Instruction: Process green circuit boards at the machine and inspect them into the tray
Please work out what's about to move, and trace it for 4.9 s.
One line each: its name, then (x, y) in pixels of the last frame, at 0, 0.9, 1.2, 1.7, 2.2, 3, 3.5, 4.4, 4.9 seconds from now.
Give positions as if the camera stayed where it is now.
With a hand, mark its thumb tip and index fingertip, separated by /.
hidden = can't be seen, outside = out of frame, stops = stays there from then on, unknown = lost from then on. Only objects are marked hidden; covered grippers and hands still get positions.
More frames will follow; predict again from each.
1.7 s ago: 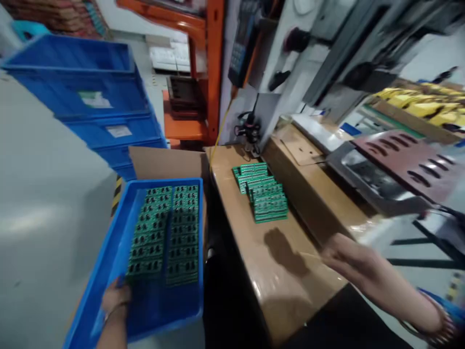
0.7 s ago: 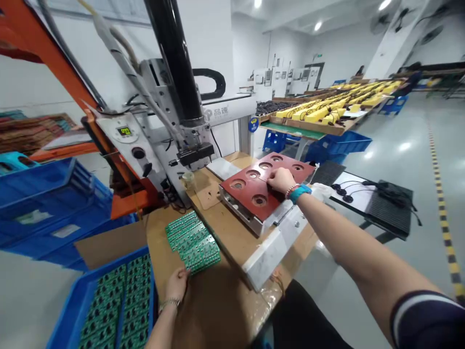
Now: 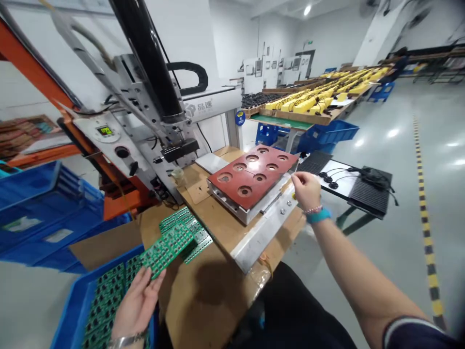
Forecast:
green circuit board: (168, 249) (203, 165) (210, 161) (212, 158) (213, 158) (211, 158) (209, 158) (208, 157) (207, 162)
left hand: (152, 271)/(148, 264) (188, 172)/(189, 169) (196, 165)/(197, 163) (197, 162)/(198, 160) (199, 164)/(200, 161) (197, 162)/(197, 160) (194, 162)/(195, 159) (194, 162)/(195, 160) (192, 167)/(192, 165)
right hand: (283, 180)/(287, 174) (271, 228)/(277, 213) stops

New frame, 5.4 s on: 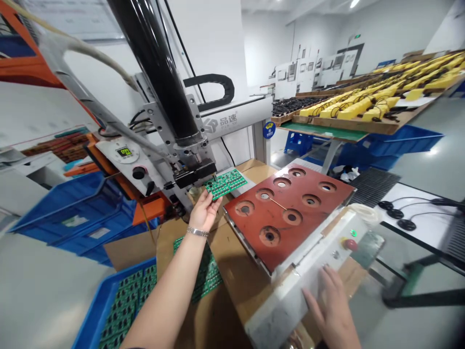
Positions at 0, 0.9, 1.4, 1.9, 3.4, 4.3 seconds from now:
green circuit board: (227, 183) (225, 183) (223, 182) (222, 181) (215, 190) (213, 191)
left hand: (208, 191)/(209, 188) (206, 191)/(207, 187) (204, 190)/(205, 187) (203, 188)/(204, 184) (195, 198)/(196, 194) (194, 200)/(194, 195)

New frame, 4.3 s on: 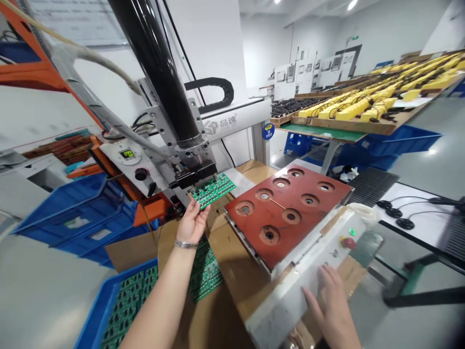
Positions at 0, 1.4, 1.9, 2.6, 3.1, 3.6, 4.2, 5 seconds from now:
green circuit board: (214, 191) (212, 189) (211, 193) (210, 194) (208, 195) (207, 193) (208, 193) (201, 201)
left hand: (195, 200)/(195, 195) (194, 198)/(195, 194) (194, 203)/(193, 198) (193, 205)/(191, 199) (190, 206)/(189, 200) (189, 204)/(188, 201) (189, 203)/(189, 198) (184, 213)/(183, 208)

